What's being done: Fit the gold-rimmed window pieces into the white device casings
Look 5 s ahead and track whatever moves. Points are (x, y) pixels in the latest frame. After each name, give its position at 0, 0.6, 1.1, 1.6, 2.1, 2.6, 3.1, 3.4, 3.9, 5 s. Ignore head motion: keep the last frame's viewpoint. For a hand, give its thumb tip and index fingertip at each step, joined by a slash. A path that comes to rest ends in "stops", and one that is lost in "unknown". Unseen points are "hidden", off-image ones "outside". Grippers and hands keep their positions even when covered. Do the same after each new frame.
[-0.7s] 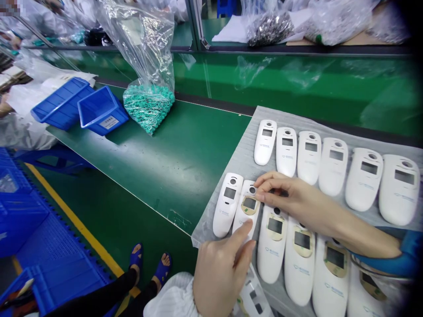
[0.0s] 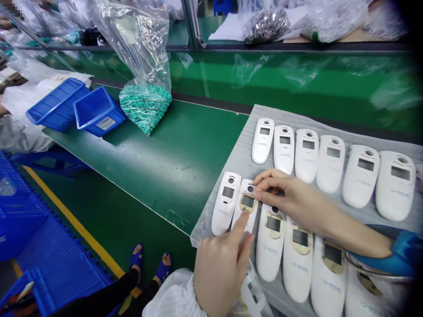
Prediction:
gold-rimmed window piece: (247, 203) (247, 202) (247, 202) (250, 201) (248, 203) (249, 209) (249, 207) (249, 208) (253, 210) (253, 219)
backing sheet of gold-rimmed window pieces: (252, 297) (251, 296) (252, 299) (261, 296) (257, 296) (257, 297) (256, 298) (257, 298) (252, 307) outside
left hand: (249, 236)/(249, 213) (247, 236)/(248, 214) (248, 234)/(249, 213) (247, 221)/(245, 194) (247, 225)/(238, 200) (248, 225)/(237, 203) (248, 225)/(237, 203) (248, 226)/(236, 203) (252, 227)/(242, 206) (253, 225)/(254, 234)
right hand: (253, 190)/(256, 200) (253, 192)/(258, 200) (253, 190)/(257, 201) (254, 192)/(258, 203) (255, 198)/(257, 203) (255, 215)/(257, 216) (255, 199)/(257, 206) (256, 199)/(256, 205) (275, 195)/(281, 208) (259, 225)/(266, 235)

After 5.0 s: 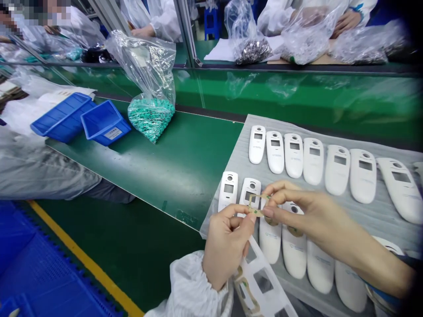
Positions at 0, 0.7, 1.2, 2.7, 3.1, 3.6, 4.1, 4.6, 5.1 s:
gold-rimmed window piece: (255, 206) (251, 195) stops
backing sheet of gold-rimmed window pieces: (261, 284) (255, 274) (252, 270) (248, 273) (250, 278) (250, 280) (251, 279) (251, 281) (251, 285)
left hand: (256, 211)/(257, 220) (249, 232)/(252, 213) (247, 229)/(252, 212) (245, 229)/(251, 205) (246, 233)/(251, 206) (247, 230)/(251, 207) (246, 230)/(251, 207) (246, 231)/(246, 202) (246, 230)/(246, 201)
right hand: (261, 207)/(267, 218) (257, 195)/(258, 206) (255, 197)/(257, 208) (259, 201)/(256, 202) (259, 187)/(256, 188) (246, 191)/(250, 193) (246, 188)/(249, 191) (249, 188)/(250, 193) (266, 187)/(257, 180)

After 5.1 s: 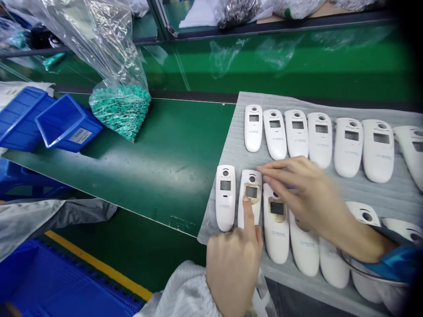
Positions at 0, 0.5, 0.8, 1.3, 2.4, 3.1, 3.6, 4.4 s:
gold-rimmed window piece: (251, 193) (251, 194) (249, 194) (246, 184) (249, 194) stops
backing sheet of gold-rimmed window pieces: (262, 298) (264, 297) (264, 295) (262, 301) (260, 290) (260, 290) (260, 289) (265, 288)
left hand: (249, 230)/(247, 198) (249, 231)/(251, 205) (251, 229)/(252, 208) (255, 231)/(251, 209) (254, 233)/(251, 210) (254, 226)/(250, 202) (254, 226)/(250, 203) (256, 216)/(249, 188)
right hand: (268, 180)/(257, 174) (254, 186)/(260, 188) (256, 198)/(260, 206) (263, 182)/(268, 187) (250, 190)/(260, 192) (250, 188)/(259, 193) (258, 189)/(262, 191) (257, 181)/(259, 188)

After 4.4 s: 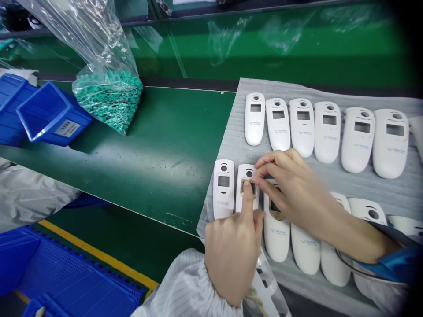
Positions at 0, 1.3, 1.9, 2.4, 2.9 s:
backing sheet of gold-rimmed window pieces: (264, 289) (258, 291) (258, 286) (258, 280) (216, 252)
left hand: (255, 214)/(248, 184) (253, 221)/(244, 194) (252, 222)/(244, 199) (249, 222)/(242, 200) unknown
right hand: (257, 177)/(259, 184) (254, 192)/(242, 190) (253, 200)/(246, 199) (261, 209)/(256, 209) (215, 214)/(196, 199)

